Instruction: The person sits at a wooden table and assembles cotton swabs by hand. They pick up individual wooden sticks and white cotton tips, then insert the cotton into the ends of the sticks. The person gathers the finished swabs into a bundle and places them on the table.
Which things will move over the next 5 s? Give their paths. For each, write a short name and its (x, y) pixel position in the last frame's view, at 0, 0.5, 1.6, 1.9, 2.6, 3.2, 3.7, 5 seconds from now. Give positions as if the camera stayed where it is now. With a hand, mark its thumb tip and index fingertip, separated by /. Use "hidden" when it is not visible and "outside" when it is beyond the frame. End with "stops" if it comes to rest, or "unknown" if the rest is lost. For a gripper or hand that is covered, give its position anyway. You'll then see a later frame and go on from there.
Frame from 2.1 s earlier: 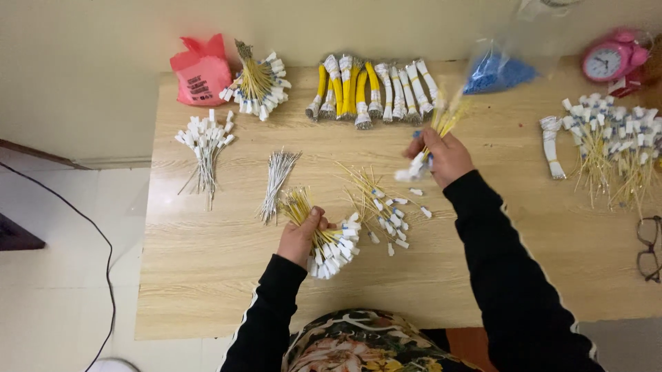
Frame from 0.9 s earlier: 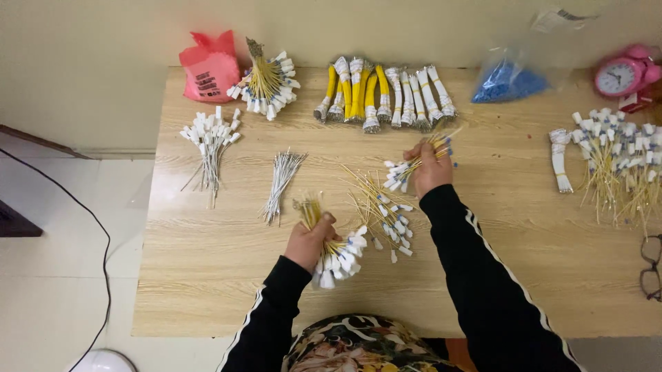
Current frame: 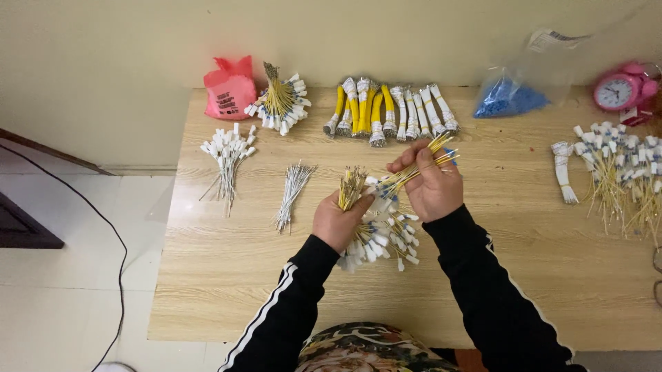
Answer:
large bundle of yellow sticks with white tips: (364, 225) (345, 237) (328, 238) (285, 247) (314, 252) (318, 256) stops
left hand: (372, 197)/(367, 192) (354, 208)/(353, 204) (316, 209)/(325, 205) (275, 220)/(283, 225) (306, 221)/(313, 225) (311, 225)/(318, 229) (313, 228)/(320, 232) (318, 229)/(324, 233)
right hand: (424, 149)/(414, 144) (414, 148)/(413, 143) (412, 174)/(424, 147) (380, 223)/(393, 204) (415, 180)/(415, 181) (435, 178)/(438, 175) (437, 192)/(432, 208) (418, 208)/(421, 203)

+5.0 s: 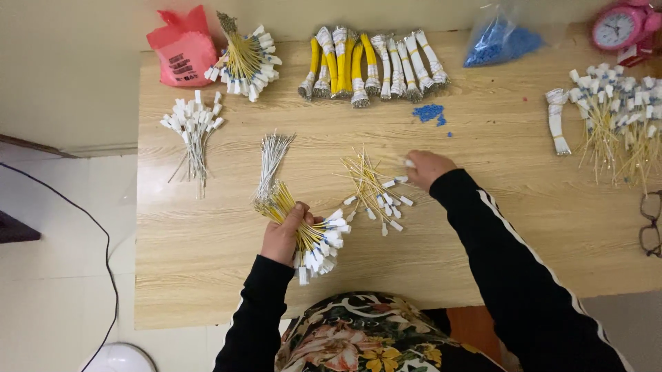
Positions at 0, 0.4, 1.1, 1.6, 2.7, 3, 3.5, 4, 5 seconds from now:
large bundle of yellow sticks with white tips: (306, 234) (308, 234) (312, 235) (313, 235) (310, 234) (329, 221) (350, 190) (273, 221) (290, 228)
loose yellow sticks with white tips: (374, 192) (374, 192) (374, 192) (374, 192) (374, 192) (374, 192) (375, 193) (375, 193) (390, 183)
left hand: (302, 203)/(309, 207) (304, 203)/(311, 207) (309, 205)/(315, 209) (307, 204)/(313, 209) (306, 205)/(313, 209) (336, 205)/(329, 196) (362, 187)/(353, 190) (254, 191)/(267, 200) (277, 200)/(285, 207)
right hand: (407, 171)/(410, 165) (410, 172)/(416, 162) (394, 183)/(398, 162) (415, 172)/(422, 170) (421, 133)/(417, 131) (406, 133)/(397, 135) (356, 168)/(346, 144) (381, 195)/(388, 185) (386, 165)/(395, 165)

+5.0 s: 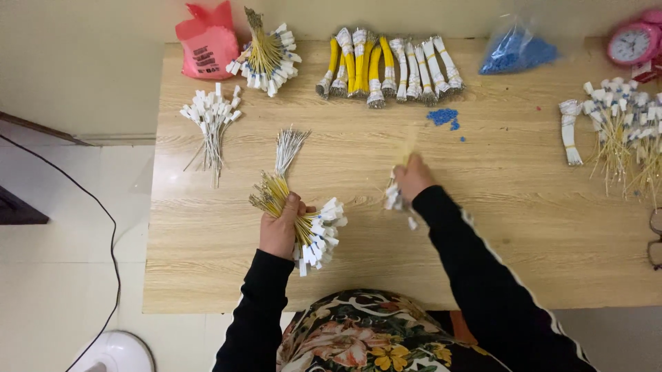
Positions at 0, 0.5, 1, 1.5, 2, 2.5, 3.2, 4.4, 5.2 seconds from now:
large bundle of yellow sticks with white tips: (302, 221) (317, 222) (315, 224) (316, 226) (350, 214) (342, 208) (334, 211) (330, 213) (302, 229)
loose yellow sticks with white tips: (401, 184) (419, 153) (412, 161) (414, 162) (400, 164) (394, 155) hidden hidden hidden
left hand: (291, 193)/(298, 201) (309, 194)/(314, 201) (306, 197)/(311, 202) (307, 196)/(313, 202) (346, 184)/(350, 192) (354, 181)/(348, 172) (324, 180)/(333, 181) (324, 182)/(331, 179) (294, 201)/(299, 204)
right hand: (398, 165)/(407, 166) (416, 142)/(405, 152) (424, 140)/(417, 142) (435, 138)/(426, 141) (417, 135)/(406, 127) (385, 142)/(375, 146) (405, 144)/(406, 111) (362, 207)/(363, 198) (392, 192)/(391, 177)

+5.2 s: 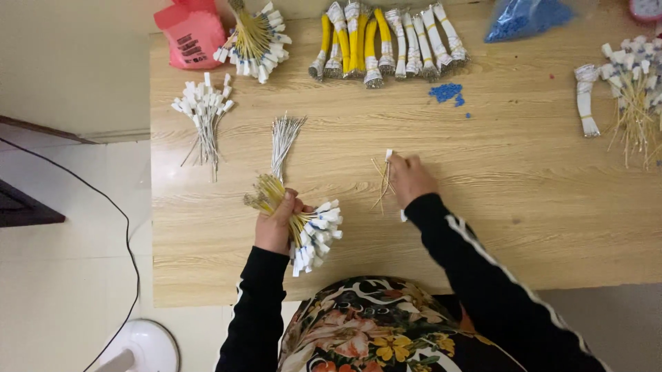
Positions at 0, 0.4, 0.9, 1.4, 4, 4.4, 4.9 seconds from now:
large bundle of yellow sticks with white tips: (300, 220) (303, 222) (344, 220) (348, 217) hidden (448, 126) (362, 171)
left hand: (290, 192)/(295, 194) (293, 191)/(299, 194) (344, 189)/(346, 196) (358, 187)/(359, 188) (425, 108)/(427, 106) (465, 97)/(463, 102) (362, 131)/(368, 144)
right hand: (392, 176)/(391, 160) (405, 170)/(409, 166) (396, 189)/(400, 191) (368, 210)/(369, 207) outside (503, 60)/(497, 63) (420, 97)/(407, 103)

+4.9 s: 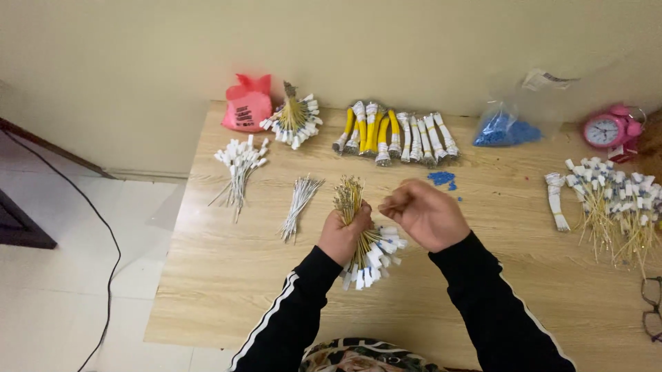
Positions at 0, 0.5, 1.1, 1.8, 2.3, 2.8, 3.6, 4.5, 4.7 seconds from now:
large bundle of yellow sticks with white tips: (364, 238) (360, 271) (350, 243) (338, 251) (350, 252) (353, 264) (356, 250) (353, 237) (356, 241)
left hand: (365, 206)/(369, 217) (374, 245)/(380, 251) (366, 242)/(358, 237) (351, 237)/(343, 226) (365, 260)/(361, 246) (369, 244)/(364, 232) (359, 239)/(352, 219) (355, 226)/(348, 216) (363, 226)/(357, 211)
right hand: (409, 184)/(401, 187) (379, 195)/(354, 207) (347, 290)/(326, 268) (393, 212)/(375, 200) (364, 274)/(347, 227) (364, 268)/(365, 245) (382, 229)/(379, 221) (377, 227)/(368, 215) (353, 228)/(358, 203)

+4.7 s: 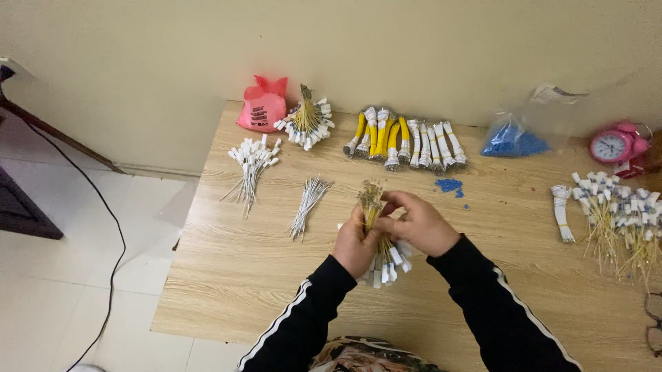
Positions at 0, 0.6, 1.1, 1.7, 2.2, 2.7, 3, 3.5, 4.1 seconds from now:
large bundle of yellow sticks with white tips: (376, 236) (385, 225) (367, 219) (323, 182) (354, 119) (364, 120) stops
row of tied yellow and white bundles: (403, 139) (403, 139) (403, 139) (414, 132) (424, 142) (450, 147) stops
left hand: (385, 222)/(381, 206) (376, 262)/(379, 216) (371, 238)/(361, 196) (317, 162)/(316, 156) (357, 108)/(354, 102) (375, 110)/(355, 96) (352, 153)/(341, 130) (315, 225)/(293, 206) (296, 215)/(282, 204)
right hand: (376, 222)/(382, 198) (384, 203)/(389, 209) (364, 225)/(370, 202) (362, 136)/(360, 126) (371, 143)/(371, 134) (399, 142)/(399, 128) (459, 187)/(463, 171) (436, 264)/(444, 255) (546, 241)/(558, 232)

